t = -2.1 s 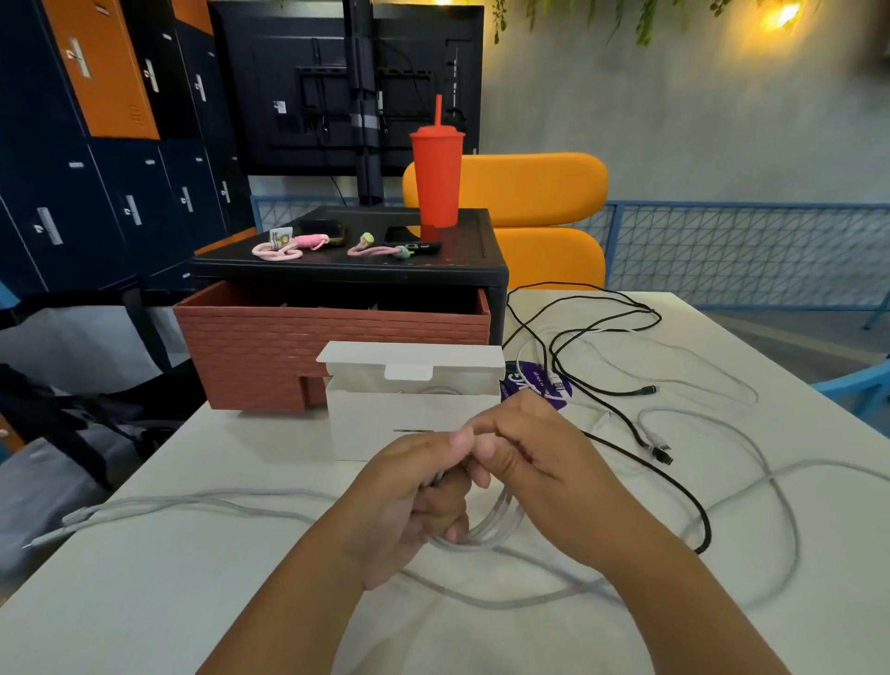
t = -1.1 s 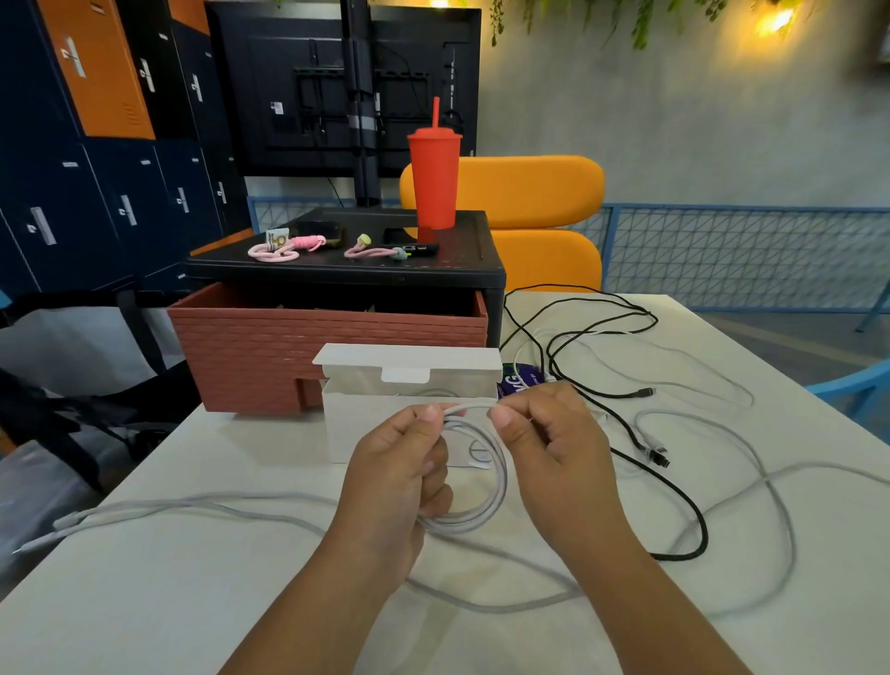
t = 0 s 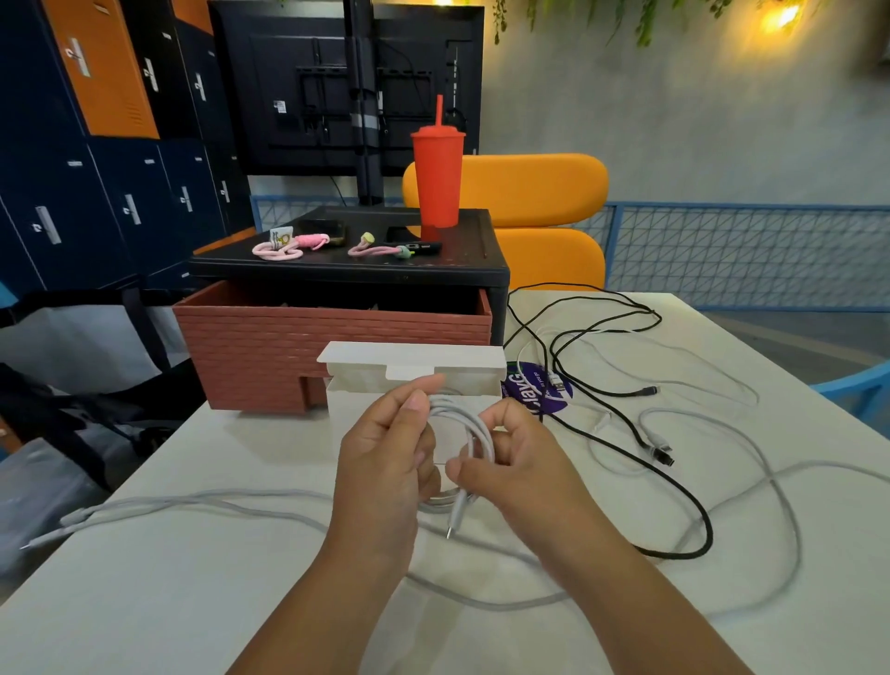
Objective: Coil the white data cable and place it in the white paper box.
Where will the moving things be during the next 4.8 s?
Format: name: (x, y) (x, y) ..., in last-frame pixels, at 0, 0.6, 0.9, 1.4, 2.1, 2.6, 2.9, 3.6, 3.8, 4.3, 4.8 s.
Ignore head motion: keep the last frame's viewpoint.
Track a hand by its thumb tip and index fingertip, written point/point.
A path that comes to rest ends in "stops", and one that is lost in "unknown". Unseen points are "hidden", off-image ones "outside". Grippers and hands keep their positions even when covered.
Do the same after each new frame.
white data cable: (456, 452) (458, 433) (490, 428) (514, 442) (507, 476) (501, 493) (517, 480) (535, 531) (524, 477) (479, 425) (455, 437)
white paper box: (410, 383) (410, 383) (410, 383) (410, 383) (418, 412) (435, 432) (470, 416) (477, 404) (479, 401) (535, 393) (541, 400)
coiled white cable: hidden hidden hidden hidden hidden (455, 421) (478, 424) (498, 426) (499, 425) (534, 429) (570, 433)
left hand: (415, 394)/(443, 376) (417, 389)/(459, 387) (457, 418)/(488, 418) (463, 433)/(474, 422) (380, 406)/(374, 401) (386, 411)/(374, 368) (421, 412)/(400, 338) (429, 423)/(415, 336) (437, 425)/(420, 335) (471, 448)/(452, 353) (468, 458)/(455, 352)
right hand: (439, 462)/(460, 443) (491, 433)/(484, 417) (520, 397)/(504, 393) (534, 392)/(516, 413) (507, 418)/(492, 399) (492, 434)/(475, 413) (515, 427)/(494, 424) (504, 457)/(483, 416) (507, 428)/(488, 418) (478, 422)/(471, 409) (464, 429)/(442, 413)

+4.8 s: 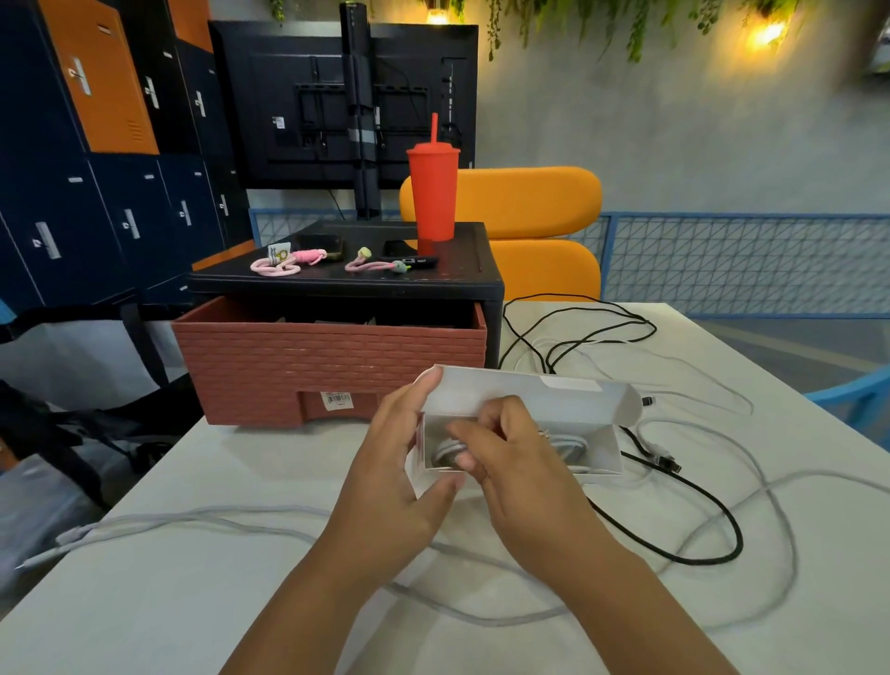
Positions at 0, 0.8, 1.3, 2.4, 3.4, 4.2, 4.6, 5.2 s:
white data cable: (451, 451) (429, 437) (387, 418) hidden hidden hidden hidden hidden
white paper box: (528, 418) (465, 439) (430, 435) (471, 461) (474, 467) (486, 476) (508, 409) (582, 433)
coiled white cable: (563, 447) (505, 425) (461, 411) hidden hidden hidden hidden hidden
left hand: (463, 472)/(449, 367) (415, 446)/(399, 364) (363, 432)/(353, 362) (401, 445)/(396, 408) (421, 470)/(396, 397) (469, 537)/(430, 408) (491, 527)/(453, 407) (551, 535)/(497, 399)
right hand: (459, 443)/(438, 427) (518, 411)/(505, 391) (493, 451)/(514, 386) (502, 441)/(547, 375) (492, 458)/(524, 401) (498, 471)/(521, 428) (574, 455)/(559, 332) (592, 536)/(588, 359)

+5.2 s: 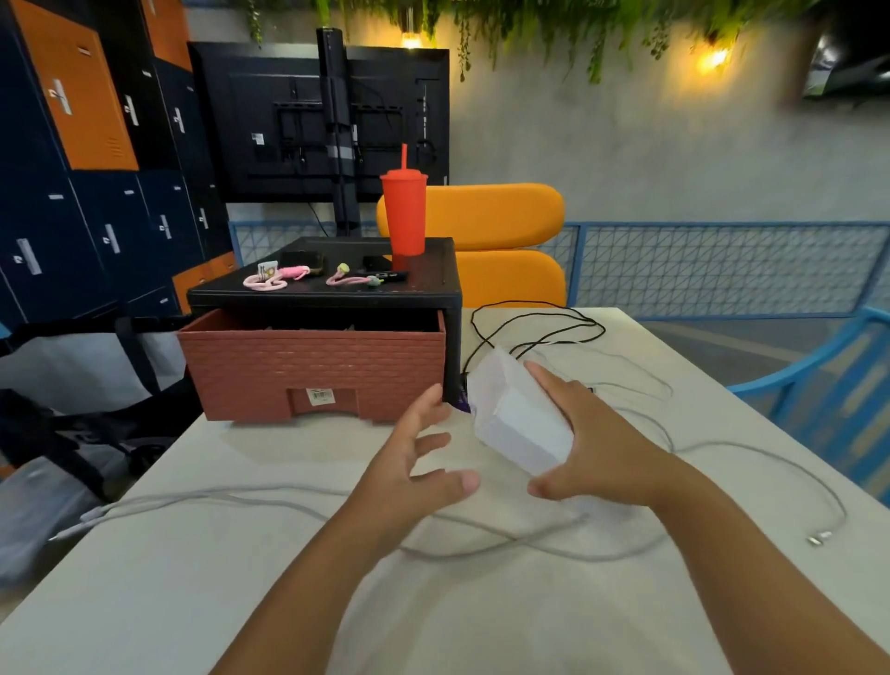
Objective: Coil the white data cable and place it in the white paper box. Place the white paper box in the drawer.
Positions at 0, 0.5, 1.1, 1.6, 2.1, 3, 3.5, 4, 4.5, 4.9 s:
white paper box: (523, 415) (559, 490) (559, 496) (559, 496) (559, 496) (559, 496) (559, 496) (559, 496) (573, 496) (524, 371)
red-brown plastic drawer: (314, 369) (314, 369) (314, 369) (326, 364) (324, 364) (288, 415) (270, 437) (279, 448) stops
left hand: (485, 481)/(449, 386) (468, 454)/(469, 414) (399, 373)/(401, 341) (360, 333)/(371, 329) (367, 335)/(361, 346) (341, 416)/(320, 430) (341, 448)/(326, 464) (410, 406)/(414, 392) (474, 391)/(481, 374) (492, 325)/(458, 280)
right hand: (523, 489)/(522, 354) (579, 546)/(529, 430) (503, 418)/(506, 355) (423, 290)/(437, 278) (424, 294)/(439, 289) (425, 294)/(441, 281) (418, 303)/(439, 277) (515, 481)/(498, 393) (571, 540)/(519, 432) (523, 418)/(499, 317)

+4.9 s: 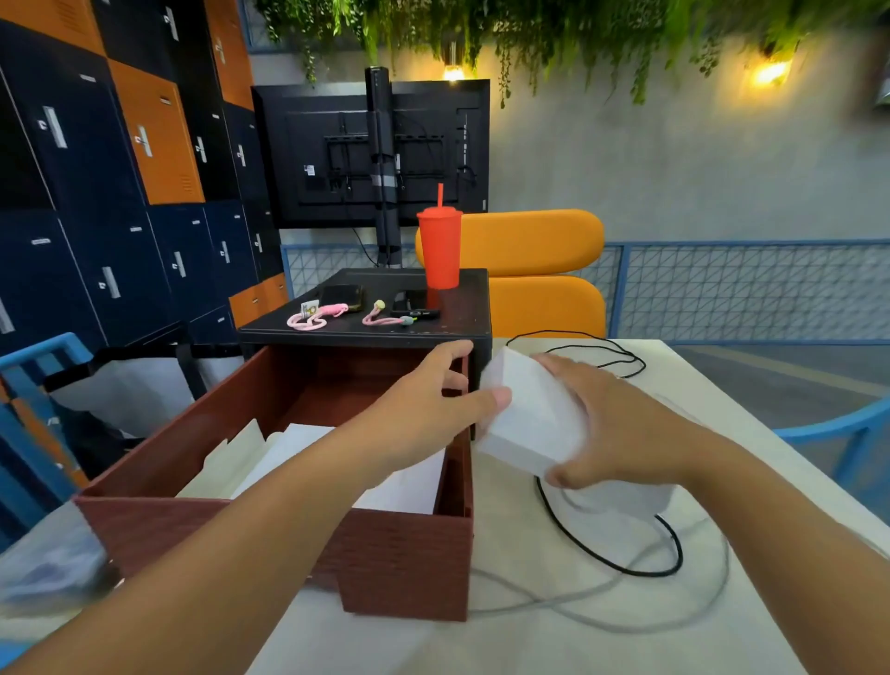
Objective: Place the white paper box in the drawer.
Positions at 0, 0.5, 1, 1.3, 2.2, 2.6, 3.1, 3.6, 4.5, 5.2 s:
white paper box: (545, 422) (403, 354) (377, 379) (376, 387) (418, 401) (431, 381) (428, 375) (401, 353) (401, 353) hidden
red-brown plastic drawer: (299, 501) (299, 501) (299, 501) (299, 501) (299, 501) (299, 501) (299, 501) (299, 501) (324, 447) (357, 403)
left hand: (509, 384)/(480, 333) (373, 314)/(366, 300) (341, 422)/(384, 320) (337, 424)/(376, 347) (388, 416)/(399, 371) (395, 381)/(400, 365) (408, 386)/(408, 365) (412, 414)/(424, 408) (387, 445)/(410, 442) (402, 375)/(412, 368)
right hand: (540, 475)/(518, 372) (440, 412)/(427, 289) (401, 409)/(378, 321) (392, 358)/(401, 306) (472, 328)/(465, 326) (470, 327)/(463, 321) (464, 324)/(471, 319) (476, 322)/(476, 324) (458, 323)/(471, 317) (468, 322)/(476, 316)

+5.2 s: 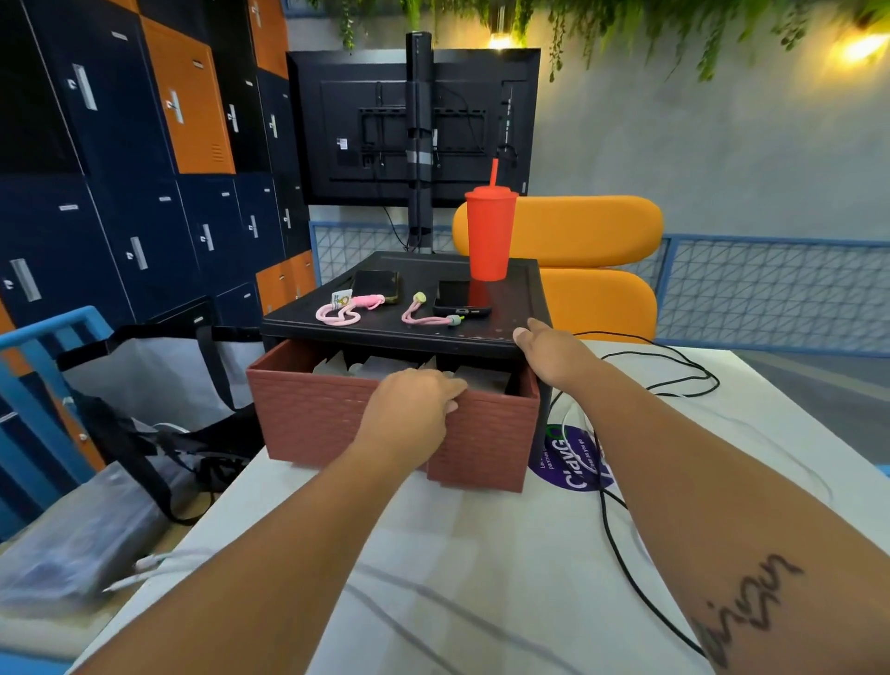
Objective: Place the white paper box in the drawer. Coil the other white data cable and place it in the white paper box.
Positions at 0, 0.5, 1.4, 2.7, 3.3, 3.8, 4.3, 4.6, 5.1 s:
white data cable: (501, 629) (501, 629) (551, 615) (531, 590) (556, 525) (477, 472) (519, 418) (512, 400) (497, 400)
left hand: (450, 391)/(460, 380) (448, 499)/(450, 438) (337, 580)/(346, 594) (391, 398)/(443, 457) (429, 355)/(477, 341) (452, 333)/(452, 283) (505, 395)/(525, 413) (501, 376)/(466, 429) (459, 341)/(431, 399)
right hand: (530, 329)/(536, 320) (518, 536)/(515, 489) (620, 568)/(594, 570) (687, 500)/(614, 464) (495, 447)/(473, 449) (501, 480)/(477, 499) (524, 401)/(537, 420) (602, 383)/(595, 382) (539, 387)/(515, 405)

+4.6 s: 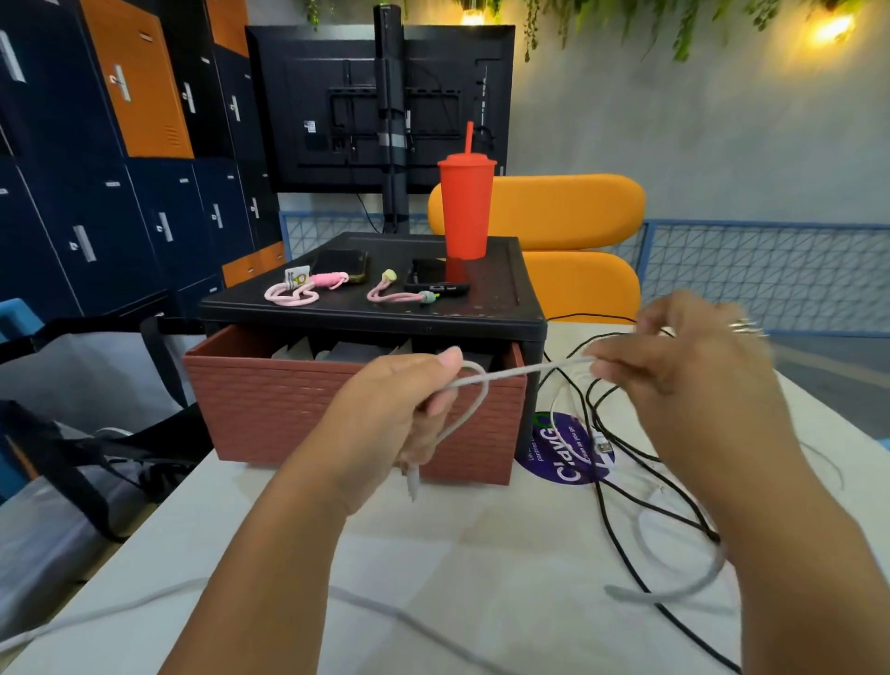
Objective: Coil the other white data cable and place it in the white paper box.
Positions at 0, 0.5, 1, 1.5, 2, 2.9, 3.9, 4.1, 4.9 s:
white data cable: (494, 379) (473, 375) (462, 374) (482, 365) (475, 355) (472, 369) (415, 327) (455, 357) (501, 417)
left hand: (479, 352)/(436, 420) (424, 308)/(389, 382) (405, 311)/(404, 375) (471, 377)/(477, 391) (428, 356)/(459, 359) (406, 329)/(472, 351) (434, 325)/(408, 238) (479, 364)/(499, 304) (485, 346)/(501, 387)
right hand: (600, 359)/(591, 359) (525, 366)/(497, 389) (487, 356)/(452, 392) (526, 343)/(511, 392) (515, 343)/(502, 396) (509, 339)/(503, 391) (445, 458)/(466, 470) (497, 419)/(506, 430) (520, 333)/(521, 394)

